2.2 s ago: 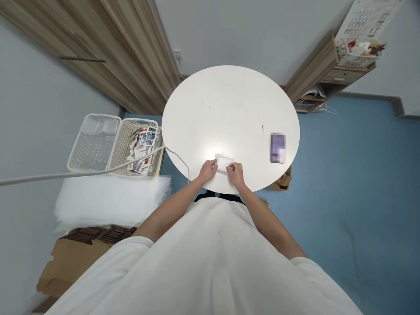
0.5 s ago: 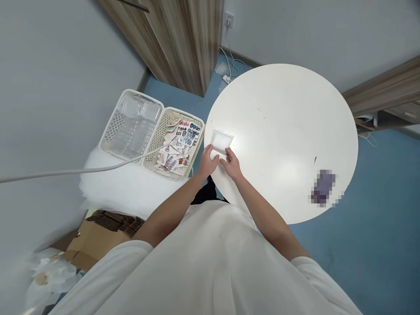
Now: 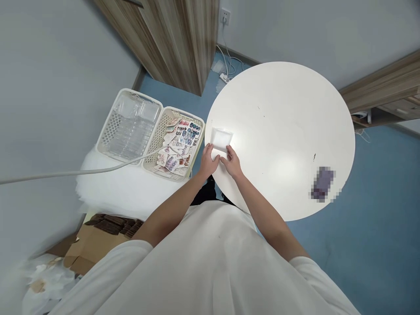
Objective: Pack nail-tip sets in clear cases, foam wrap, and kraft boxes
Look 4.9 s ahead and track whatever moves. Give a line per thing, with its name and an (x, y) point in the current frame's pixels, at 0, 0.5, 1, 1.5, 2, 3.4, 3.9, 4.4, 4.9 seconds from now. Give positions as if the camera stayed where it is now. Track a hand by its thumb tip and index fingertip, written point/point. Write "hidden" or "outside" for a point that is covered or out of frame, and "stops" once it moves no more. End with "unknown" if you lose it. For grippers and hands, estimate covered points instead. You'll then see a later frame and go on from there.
folding kraft cardboard box: (94, 247) (94, 247) (94, 247) (94, 247) (120, 247) (101, 257) (124, 247) (162, 215) (247, 184)
left hand: (218, 156)/(213, 144) (218, 174)/(212, 164) (208, 208)/(206, 200) (153, 250)/(143, 245) (144, 266)/(138, 260) (128, 285)/(136, 275) (129, 274)/(107, 279) (141, 249)/(126, 243) (210, 208)/(199, 198)
right hand: (221, 157)/(227, 145) (233, 174)/(235, 159) (222, 202)/(218, 195) (161, 247)/(157, 235) (145, 236)/(137, 230) (114, 267)/(118, 246) (136, 257)/(130, 240) (183, 228)/(181, 207) (279, 206)/(283, 190)

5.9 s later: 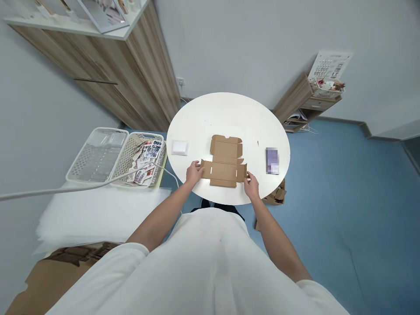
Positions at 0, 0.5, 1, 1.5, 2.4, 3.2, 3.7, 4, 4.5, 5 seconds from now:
folding kraft cardboard box: (224, 162) (225, 162) (226, 161) (225, 164) (220, 170) (217, 176) (217, 179) stops
left hand: (203, 168)/(199, 162) (219, 191)/(220, 178) (215, 183)/(220, 177) (218, 181)/(220, 161) (198, 182)/(195, 172) (203, 184)/(203, 179) (202, 187)/(202, 183) (208, 193)/(205, 177) (207, 203)/(209, 176) (211, 204)/(209, 174)
right hand: (246, 178)/(247, 172) (248, 165)/(254, 161) (242, 152)/(241, 150) (242, 157)/(239, 156) (225, 192)/(227, 169) (218, 203)/(221, 175) (216, 205)/(221, 177) (217, 204)/(221, 178) (217, 205)/(221, 180) (239, 186)/(238, 184)

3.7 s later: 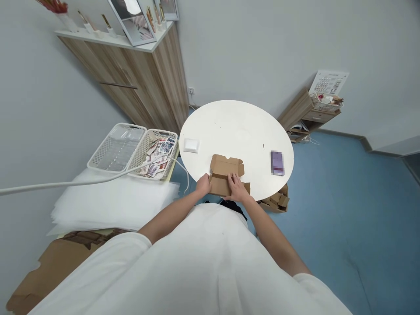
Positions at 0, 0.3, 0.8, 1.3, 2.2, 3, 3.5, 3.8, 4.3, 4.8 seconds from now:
small white foam-wrapped case: (191, 145) (191, 145) (191, 145) (191, 145) (191, 145) (191, 145) (191, 145) (191, 145) (191, 145) (199, 146)
folding kraft cardboard box: (224, 176) (224, 176) (225, 177) (227, 176) (232, 169) (237, 159) stops
left hand: (209, 183)/(210, 179) (215, 188)/(213, 173) (215, 198)/(216, 172) (218, 199)/(217, 171) (228, 192)/(223, 166) (235, 178)/(224, 155) (230, 173)/(219, 156) (199, 156)/(191, 150) (189, 148)/(187, 146) (195, 149)/(194, 146)
right hand: (223, 199)/(229, 174) (223, 199)/(228, 175) (224, 200)/(228, 177) (245, 182)/(244, 182) (245, 179)/(245, 178) (244, 173)/(250, 165) (245, 172)/(256, 162) (216, 161)/(221, 148) (195, 150)/(198, 146) (205, 151)/(207, 148)

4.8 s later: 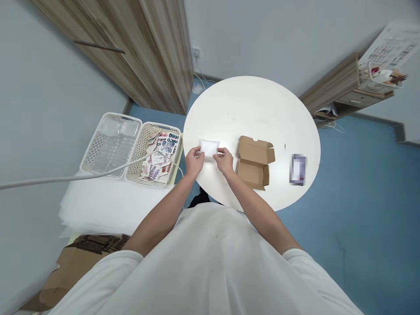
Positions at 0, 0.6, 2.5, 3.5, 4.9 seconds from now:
small white foam-wrapped case: (209, 149) (252, 168) (240, 174) stops
folding kraft cardboard box: (253, 163) (253, 163) (255, 163) (247, 180) (246, 177)
left hand: (204, 153)/(201, 148) (252, 177)/(249, 166) (241, 144)/(242, 151) (233, 194)/(237, 172) (228, 175)/(228, 161)
right hand: (216, 156)/(217, 151) (261, 177)/(262, 169) (281, 153)/(270, 162) (257, 197)/(264, 181) (272, 181)/(266, 178)

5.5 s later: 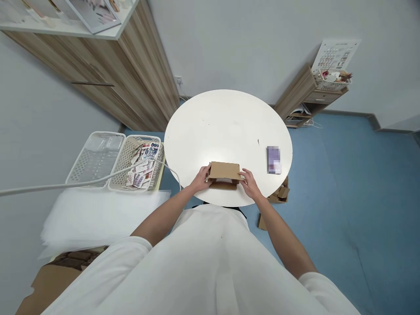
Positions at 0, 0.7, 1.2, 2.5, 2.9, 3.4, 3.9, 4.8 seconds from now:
folding kraft cardboard box: (224, 174) (225, 175) (224, 174) (224, 176) (223, 176) (221, 177) (225, 178) (228, 183)
left hand: (212, 181)/(211, 163) (215, 185)/(214, 168) (213, 172)/(213, 170) (212, 174)/(211, 168) (212, 174)/(212, 168) (210, 172)/(211, 175) (209, 174)/(210, 171) (217, 189)/(212, 180)
right hand: (241, 181)/(238, 174) (238, 186)/(237, 172) (237, 173)/(235, 173) (236, 180)/(235, 172) (237, 181)/(235, 173) (236, 182)/(235, 176) (235, 181)/(238, 172) (240, 192)/(247, 184)

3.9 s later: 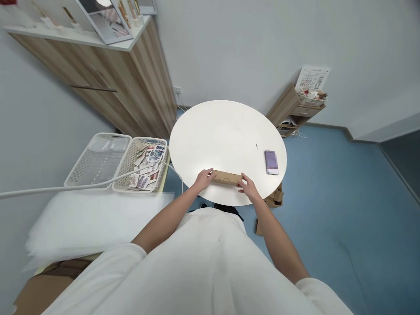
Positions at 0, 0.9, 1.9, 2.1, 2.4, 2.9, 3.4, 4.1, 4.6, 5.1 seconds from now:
folding kraft cardboard box: (226, 178) (229, 183) (289, 197) (301, 198) (309, 189) (293, 175) hidden hidden hidden hidden
left hand: (213, 174)/(213, 171) (220, 188)/(214, 180) (283, 199)/(278, 189) (298, 202)/(288, 188) (306, 201)/(296, 185) (272, 199)/(266, 193) (242, 193)/(238, 190) (229, 185)/(224, 181) (178, 206)/(171, 200) (134, 233)/(131, 224)
right hand: (237, 179)/(239, 172) (241, 190)/(246, 183) (299, 207)/(303, 202) (310, 207)/(314, 204) (312, 202)/(321, 198) (285, 201)/(288, 193) (266, 173)/(269, 168) (246, 170)/(243, 166) (210, 187)/(203, 184) (169, 198)/(164, 192)

